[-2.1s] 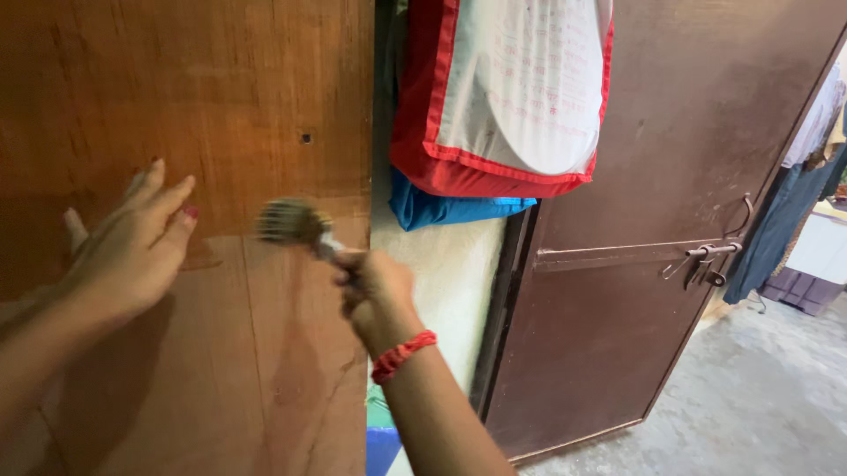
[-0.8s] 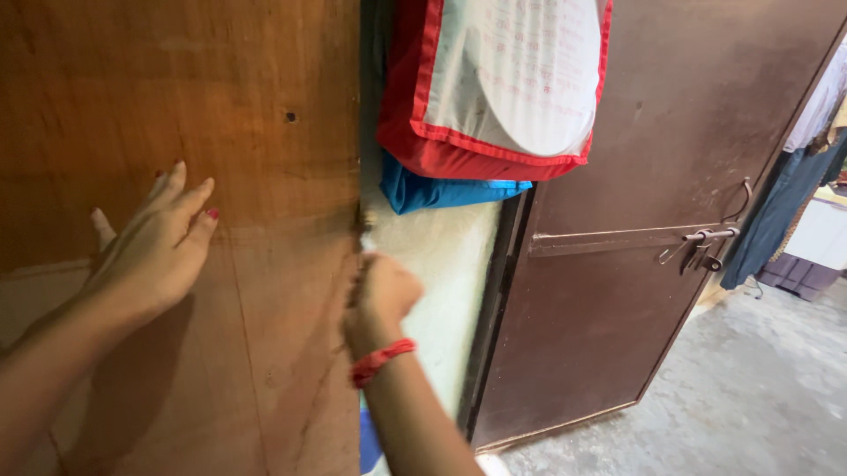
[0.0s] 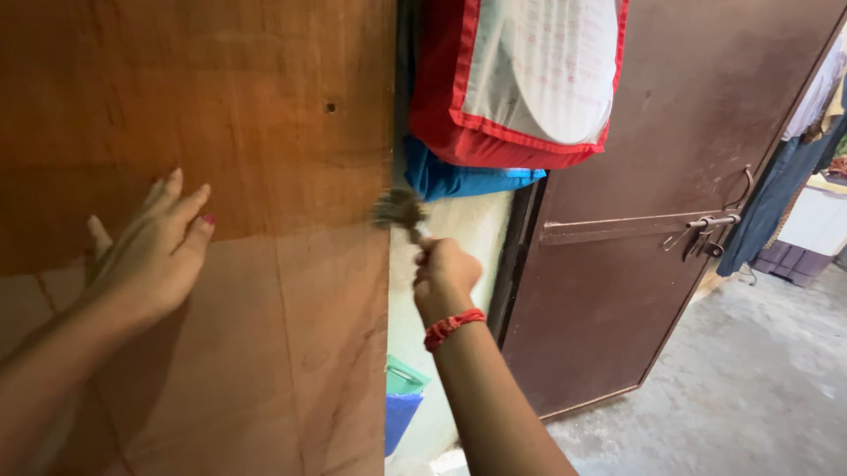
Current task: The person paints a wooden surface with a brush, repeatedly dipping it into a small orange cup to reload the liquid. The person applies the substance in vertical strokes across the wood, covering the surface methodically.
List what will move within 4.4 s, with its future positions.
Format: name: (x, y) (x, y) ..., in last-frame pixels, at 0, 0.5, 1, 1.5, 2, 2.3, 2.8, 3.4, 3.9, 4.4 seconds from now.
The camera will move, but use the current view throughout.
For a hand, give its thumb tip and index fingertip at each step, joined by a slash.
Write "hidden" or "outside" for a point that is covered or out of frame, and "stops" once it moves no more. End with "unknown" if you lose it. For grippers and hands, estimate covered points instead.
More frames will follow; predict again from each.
paintbrush with blue-tipped handle: (417, 235) (251, 289) hidden hidden hidden hidden hidden hidden hidden hidden
left hand: (205, 218)/(199, 187) (171, 335)/(139, 217) outside unknown
right hand: (427, 240)/(427, 242) (275, 297)/(256, 297) unknown

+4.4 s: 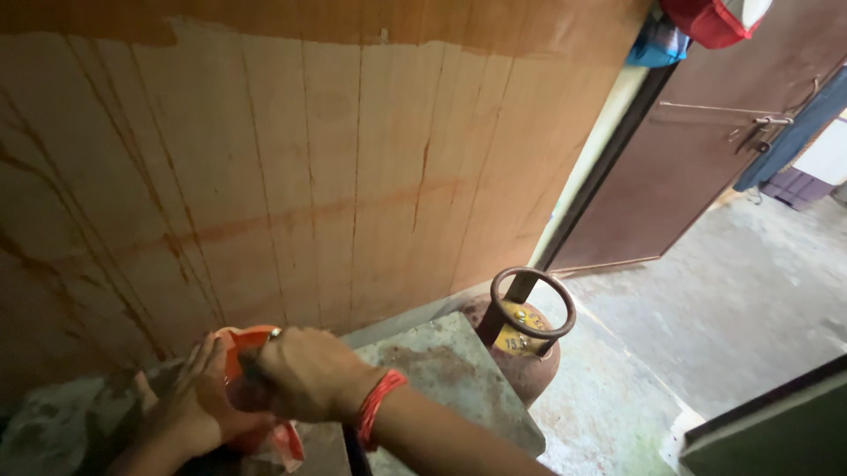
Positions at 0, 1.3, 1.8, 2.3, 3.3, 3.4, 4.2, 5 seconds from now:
paintbrush with blue-tipped handle: (246, 377) (39, 148) outside outside outside outside outside outside
left hand: (280, 417)/(216, 334) outside outside outside outside outside outside outside
right hand: (251, 398)/(268, 380) (157, 129)/(128, 136) outside outside outside outside outside outside

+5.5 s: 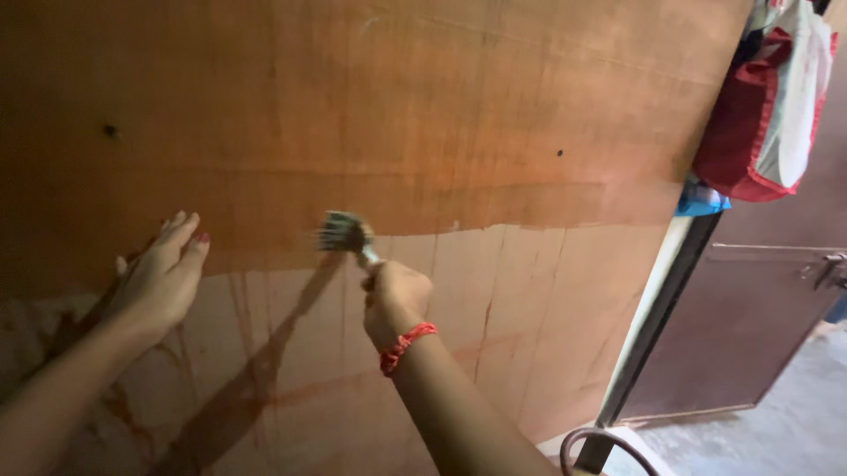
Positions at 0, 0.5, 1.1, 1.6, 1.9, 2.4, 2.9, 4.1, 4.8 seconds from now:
paintbrush with blue-tipped handle: (368, 255) (348, 266) (438, 258) (441, 264) (442, 262) (540, 247) (470, 255) (564, 246) (576, 240)
left hand: (202, 234)/(189, 214) (254, 237)/(234, 217) (314, 235)/(298, 216) (370, 239)/(348, 220) (385, 237)/(361, 219) (396, 232)/(372, 212) (414, 226)/(395, 210) (515, 213)/(487, 201) (544, 213)/(519, 199)
right hand: (382, 265)/(377, 265) (346, 280)/(342, 266) (447, 264)/(445, 265) (442, 278)/(435, 264) (452, 271)/(446, 268) (537, 259)/(532, 252) (480, 264)/(475, 262) (571, 254)/(568, 252) (580, 253)/(580, 250)

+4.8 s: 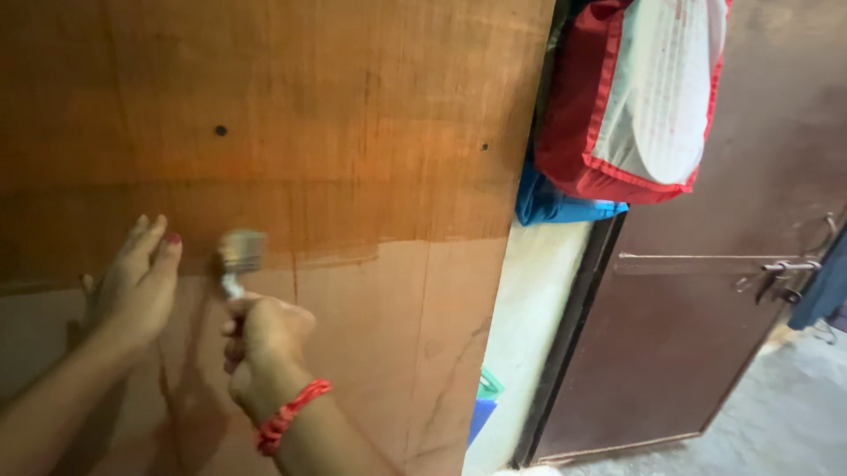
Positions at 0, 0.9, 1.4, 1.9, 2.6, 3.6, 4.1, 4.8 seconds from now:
paintbrush with blue-tipped handle: (232, 284) (486, 259) (377, 280) (531, 265) (445, 284) (457, 279) (517, 264) (438, 287)
left hand: (174, 239)/(160, 213) (326, 238)/(306, 221) (330, 248)/(316, 229) (427, 237)/(406, 221) (410, 238)/(388, 228) (402, 244)/(385, 235) (417, 246)/(397, 237) (330, 252)/(310, 240)
right hand: (243, 306)/(234, 303) (483, 267)/(475, 271) (395, 285)/(385, 280) (532, 281)/(525, 271) (456, 294)/(451, 292) (467, 288)/(461, 284) (516, 279)/(511, 272) (446, 296)/(442, 294)

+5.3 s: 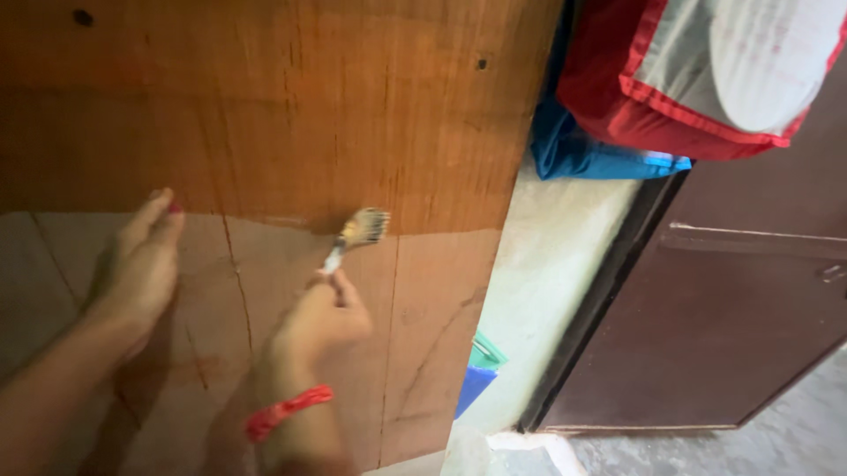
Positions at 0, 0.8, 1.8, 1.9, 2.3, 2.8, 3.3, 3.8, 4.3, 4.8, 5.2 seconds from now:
paintbrush with blue-tipped handle: (333, 259) (316, 272) (164, 248) (197, 255) outside outside outside outside outside outside outside
left hand: (172, 209)/(165, 192) (19, 211)/(34, 186) outside outside outside outside outside outside outside outside outside
right hand: (343, 267)/(342, 252) (308, 290)/(309, 278) (169, 271)/(166, 262) (188, 276)/(183, 261) outside outside outside outside outside outside outside

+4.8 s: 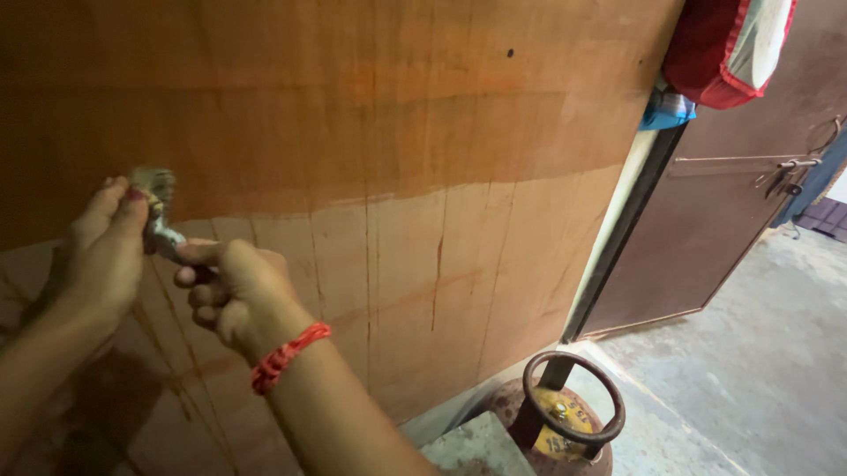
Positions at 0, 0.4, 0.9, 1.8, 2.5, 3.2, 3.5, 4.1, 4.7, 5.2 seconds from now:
paintbrush with blue-tipped handle: (167, 239) (395, 215) (234, 241) (153, 271) (94, 290) outside outside (44, 317) outside outside
left hand: (130, 196)/(119, 182) (179, 184)/(160, 176) (111, 200)/(90, 188) outside outside outside outside outside outside outside
right hand: (198, 249)/(190, 245) (404, 227)/(403, 224) (241, 252)/(240, 250) (143, 288)/(136, 284) (113, 300)/(110, 299) outside outside (30, 343)/(39, 322) outside outside

